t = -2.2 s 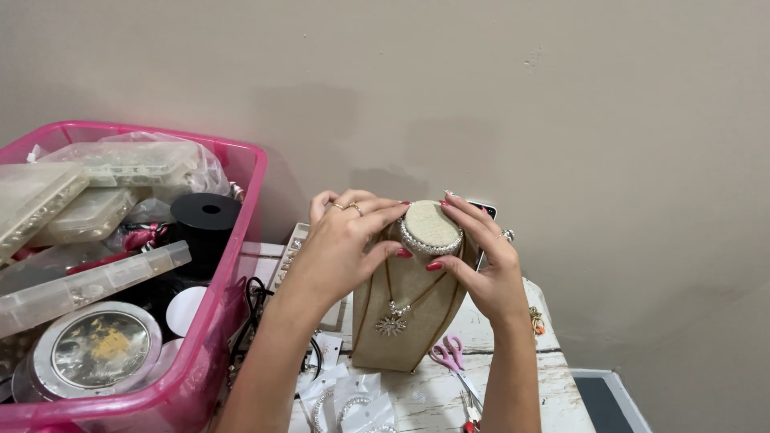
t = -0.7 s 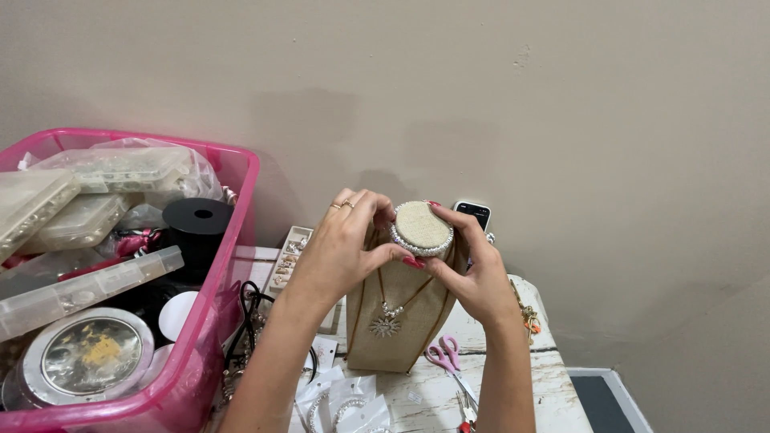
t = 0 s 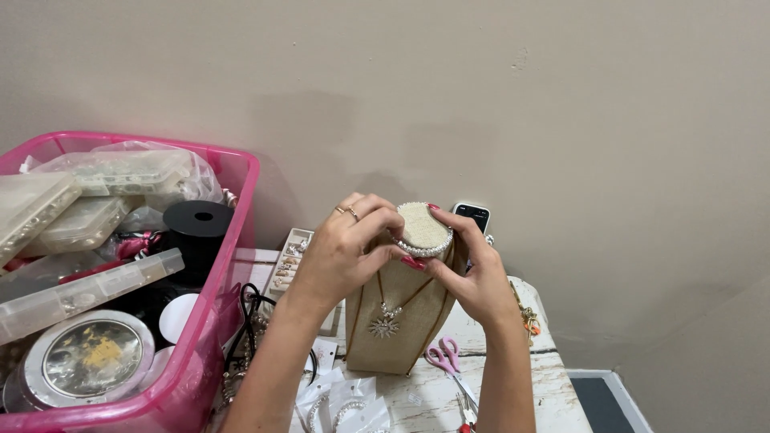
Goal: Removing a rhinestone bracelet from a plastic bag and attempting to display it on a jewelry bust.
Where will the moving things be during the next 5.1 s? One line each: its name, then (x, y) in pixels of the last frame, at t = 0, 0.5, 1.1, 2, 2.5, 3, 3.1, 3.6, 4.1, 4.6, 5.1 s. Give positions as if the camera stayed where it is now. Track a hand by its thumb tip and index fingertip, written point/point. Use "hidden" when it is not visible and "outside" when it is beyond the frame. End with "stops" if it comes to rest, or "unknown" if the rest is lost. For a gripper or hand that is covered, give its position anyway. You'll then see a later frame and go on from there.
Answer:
rhinestone coil bracelet: (422, 243) (429, 237) (416, 220) (418, 233) (427, 230) (436, 248) (439, 264) (434, 267) (420, 254) (433, 251) (417, 257)
left hand: (407, 250)/(402, 230) (417, 238)/(409, 229) (390, 191)/(384, 203) (390, 250)/(371, 257) (374, 230)/(368, 236) (399, 260)/(397, 258) (409, 282)/(407, 281) (439, 312)/(424, 231) (425, 308)/(425, 217) (426, 273)/(431, 213) (403, 231)/(404, 230)
right hand: (416, 265)/(433, 211) (422, 266)/(438, 216) (418, 261)/(456, 214) (454, 232)/(449, 233) (472, 223)/(472, 223) (466, 244)/(460, 238) (465, 245)/(453, 239) (451, 246)/(446, 238) (460, 243)/(449, 231) (458, 258)/(455, 255) (447, 255)/(436, 256)

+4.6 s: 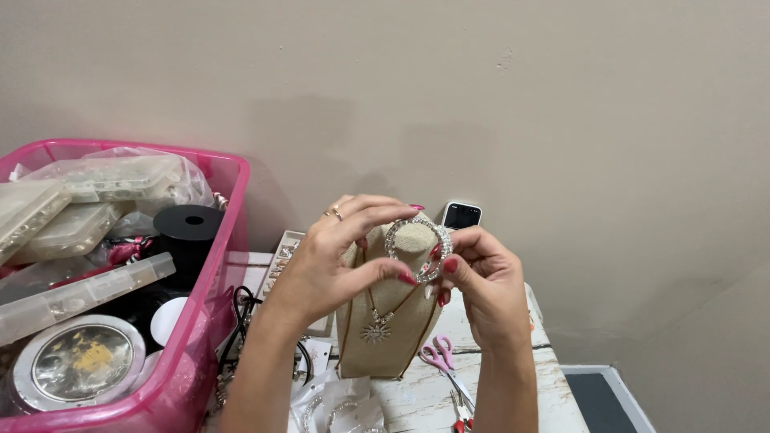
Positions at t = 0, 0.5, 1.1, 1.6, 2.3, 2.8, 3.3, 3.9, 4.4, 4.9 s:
rhinestone coil bracelet: (419, 250) (403, 257) (411, 234) (417, 222) (393, 219) (397, 229) (398, 233) (402, 229) (405, 224) (413, 227)
left hand: (411, 272)/(414, 213) (388, 232)/(389, 231) (383, 216)/(375, 221) (384, 208)/(380, 214) (363, 191)/(366, 206) (374, 199)/(366, 212) (361, 199)/(360, 210) (376, 204)/(373, 219) (392, 214)/(394, 210) (408, 239)/(413, 205)
right hand: (444, 257)/(441, 254) (433, 254)/(423, 255) (458, 226)/(447, 228) (454, 232)/(466, 213) (425, 233)/(414, 219) (409, 259)/(422, 237) (411, 266)/(430, 252) (420, 251)/(410, 224) (417, 251)/(422, 217) (404, 247)/(430, 218)

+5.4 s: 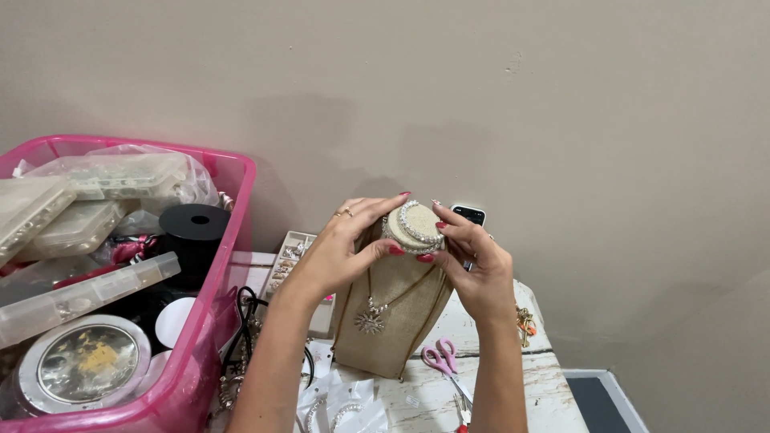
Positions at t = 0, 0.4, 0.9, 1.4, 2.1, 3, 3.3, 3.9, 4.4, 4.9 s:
rhinestone coil bracelet: (417, 229) (417, 232) (420, 235) (418, 243) (417, 239) (420, 244) (422, 246) (416, 242) (419, 240) (407, 222)
left hand: (404, 245)/(406, 196) (409, 261)/(404, 202) (415, 270)/(415, 211) (410, 268)/(402, 231) (406, 268)/(397, 200) (392, 242)/(404, 195) (399, 248)/(407, 216) (392, 243)/(398, 225) (405, 226)/(408, 222) (371, 191)/(377, 211)
right hand: (428, 251)/(439, 232) (432, 253)/(446, 237) (432, 266)/(452, 243) (426, 260)/(450, 243) (428, 269)/(455, 222) (459, 245)/(449, 209) (424, 269)/(433, 211) (417, 262)/(416, 207) (424, 258)/(425, 204) (424, 259)/(437, 208)

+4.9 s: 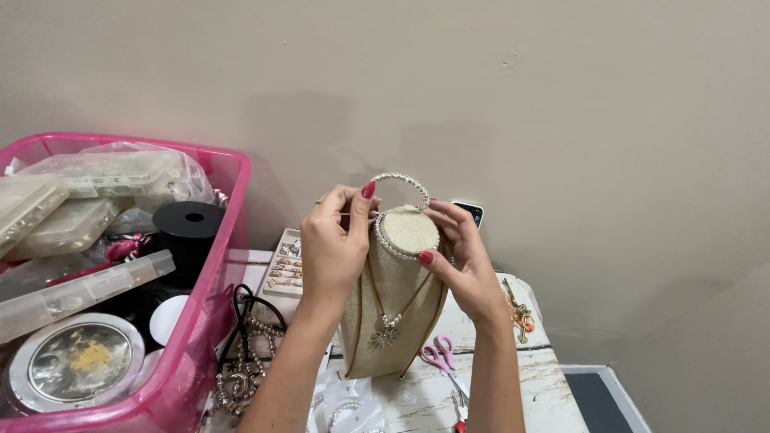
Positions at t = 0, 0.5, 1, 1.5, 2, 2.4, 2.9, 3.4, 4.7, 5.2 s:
rhinestone coil bracelet: (403, 218) (394, 227) (417, 268) (438, 271) (440, 267) (444, 252) (443, 237) (442, 228) (439, 246) (431, 236)
left hand: (366, 187)/(373, 207) (340, 202)/(349, 223) (392, 280)/(400, 280) (416, 282)/(419, 285) (418, 283)/(426, 254) (424, 279)/(425, 262) (407, 239)/(410, 245) (414, 225)/(410, 232) (431, 290)/(432, 275) (425, 268)/(425, 252)
right hand: (421, 255)/(434, 203) (415, 259)/(422, 215) (415, 262)/(421, 215) (457, 258)/(437, 238) (462, 253)/(456, 218) (455, 251)/(461, 223) (473, 242)/(471, 238) (474, 240)/(467, 237) (425, 285)/(454, 205) (412, 292)/(458, 201)

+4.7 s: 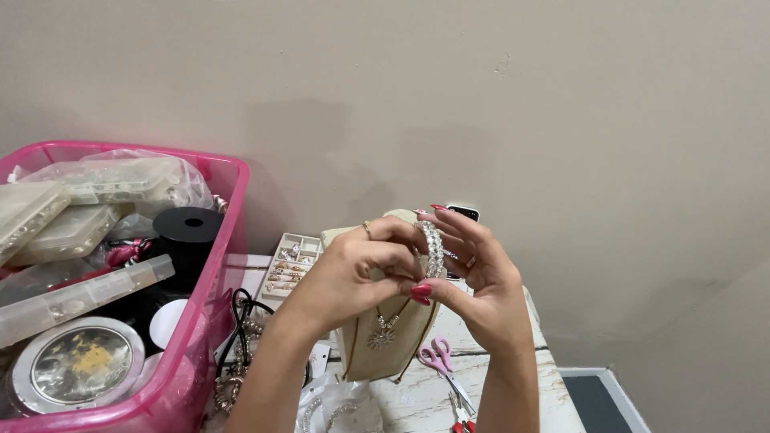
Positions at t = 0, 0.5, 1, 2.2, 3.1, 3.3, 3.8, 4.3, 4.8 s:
rhinestone coil bracelet: (431, 249) (423, 239) (414, 255) (438, 217) (425, 218) (423, 215) (414, 224) (421, 242) (424, 232)
left hand: (424, 292)/(425, 277) (417, 271)/(418, 254) (410, 284)/(410, 268) (379, 224)/(396, 222) (403, 244)/(410, 243) (415, 246)/(422, 245) (398, 242)/(408, 248) (408, 256)/(410, 198) (409, 249)/(405, 227)
right hand: (418, 288)/(446, 209) (405, 294)/(449, 204) (452, 238)/(450, 227) (491, 226)/(480, 232) (468, 222)/(464, 219) (446, 232)/(449, 227) (444, 231)/(447, 215) (425, 240)/(412, 228) (405, 264)/(425, 226)

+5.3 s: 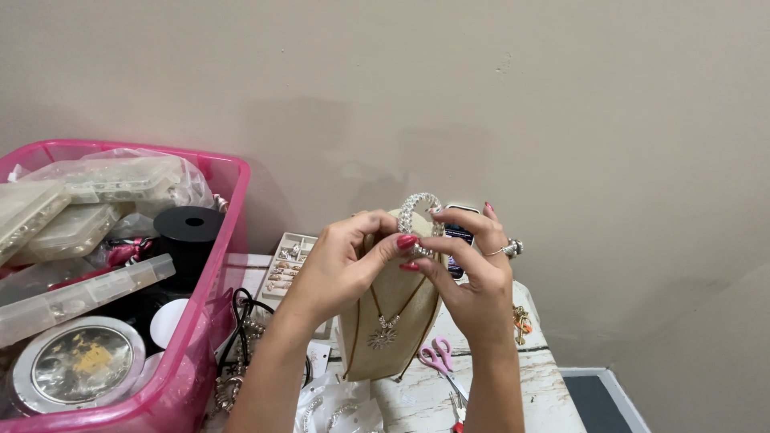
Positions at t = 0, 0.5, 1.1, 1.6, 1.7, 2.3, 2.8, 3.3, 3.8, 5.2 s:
rhinestone coil bracelet: (420, 224) (420, 222) (433, 240) (432, 250) (436, 246) (439, 241) (422, 236) (397, 227) (400, 235) (413, 239)
left hand: (410, 238)/(405, 249) (380, 223)/(374, 240) (397, 253)/(419, 232) (401, 228)/(417, 209) (402, 220)/(409, 215) (376, 215)/(388, 202) (393, 224)/(398, 217) (406, 271)/(385, 215) (398, 274)/(403, 202) (398, 241)/(401, 202)
right hand: (411, 258)/(421, 245) (479, 241)/(474, 240) (473, 245)/(459, 248) (477, 268)/(462, 267) (488, 267)/(472, 264) (516, 263)/(503, 266) (466, 228)/(455, 237) (389, 233)/(392, 231) (395, 270)/(403, 251) (425, 243)/(425, 202)

